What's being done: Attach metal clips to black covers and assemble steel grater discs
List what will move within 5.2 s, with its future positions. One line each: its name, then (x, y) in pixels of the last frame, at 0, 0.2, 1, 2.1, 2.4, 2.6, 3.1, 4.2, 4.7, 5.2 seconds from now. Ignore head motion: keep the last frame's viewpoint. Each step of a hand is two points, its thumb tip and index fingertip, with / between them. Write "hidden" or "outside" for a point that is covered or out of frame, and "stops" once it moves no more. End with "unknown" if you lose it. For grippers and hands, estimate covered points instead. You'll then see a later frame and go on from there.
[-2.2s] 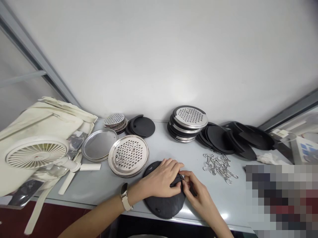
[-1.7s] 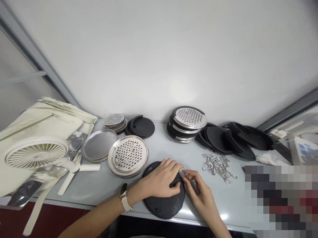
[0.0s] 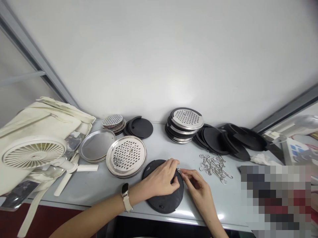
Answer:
round black cover: (162, 186) (165, 183) (166, 180) stops
small metal clip: (179, 171) (182, 168) (177, 160) stops
left hand: (175, 178)/(182, 169) (176, 172)/(181, 164) (175, 166)/(177, 163) (176, 165)/(178, 160) (175, 166)/(179, 162) (175, 166)/(178, 161) (174, 166)/(176, 164) (175, 167)/(180, 163) (176, 168)/(180, 164) (173, 166)/(176, 162)
right hand: (184, 175)/(181, 172) (184, 168)/(181, 166) (181, 164)/(177, 165) (181, 162)/(183, 170) stops

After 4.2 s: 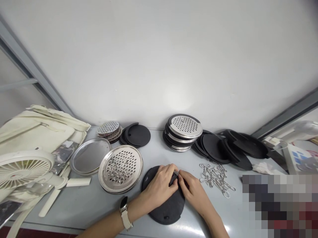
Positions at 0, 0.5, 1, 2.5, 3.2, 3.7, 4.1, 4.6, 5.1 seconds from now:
small metal clip: (176, 173) (177, 174) (176, 172) (176, 174) (176, 175) (183, 171) (179, 169) (176, 176) (177, 176)
left hand: (174, 180)/(179, 175) (175, 181)/(178, 176) (171, 178)/(174, 174) (174, 179)/(173, 179) (174, 179)/(173, 179) (172, 178)/(173, 181) (171, 178)/(173, 174) (174, 184)/(176, 177) (176, 182)/(180, 177)

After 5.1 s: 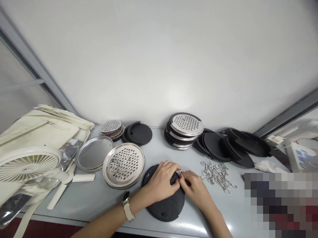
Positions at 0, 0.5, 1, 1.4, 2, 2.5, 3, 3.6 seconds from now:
left hand: (177, 179)/(181, 174) (176, 179)/(181, 171) (176, 179)/(180, 168) (176, 179)/(179, 168) (175, 179)/(177, 171) (176, 179)/(178, 172) (174, 177)/(178, 171) (176, 171)/(178, 173)
right hand: (180, 174)/(185, 185) (180, 175)/(185, 186) (179, 173)/(181, 184) (180, 173)/(177, 180) (179, 173)/(181, 181) (180, 173)/(181, 180) stops

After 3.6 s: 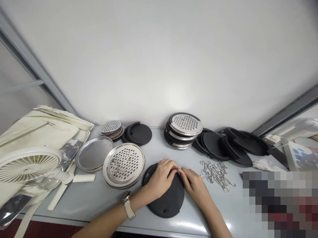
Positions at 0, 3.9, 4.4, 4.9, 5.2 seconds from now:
left hand: (176, 170)/(178, 173) (177, 170)/(178, 173) (174, 168)/(178, 170) (171, 166)/(176, 167) (172, 169)/(175, 166)

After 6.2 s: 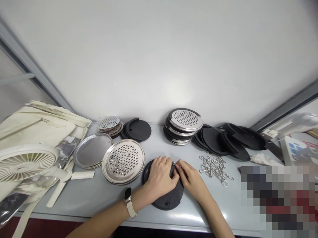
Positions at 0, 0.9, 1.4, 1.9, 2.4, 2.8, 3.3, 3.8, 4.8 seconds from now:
left hand: (173, 171)/(172, 170) (174, 168)/(178, 165) (175, 170)/(182, 163) (174, 170)/(180, 163) (175, 170)/(180, 164) (175, 171)/(181, 164) (176, 171)/(181, 164) (172, 168)/(179, 162) (175, 170)/(178, 162)

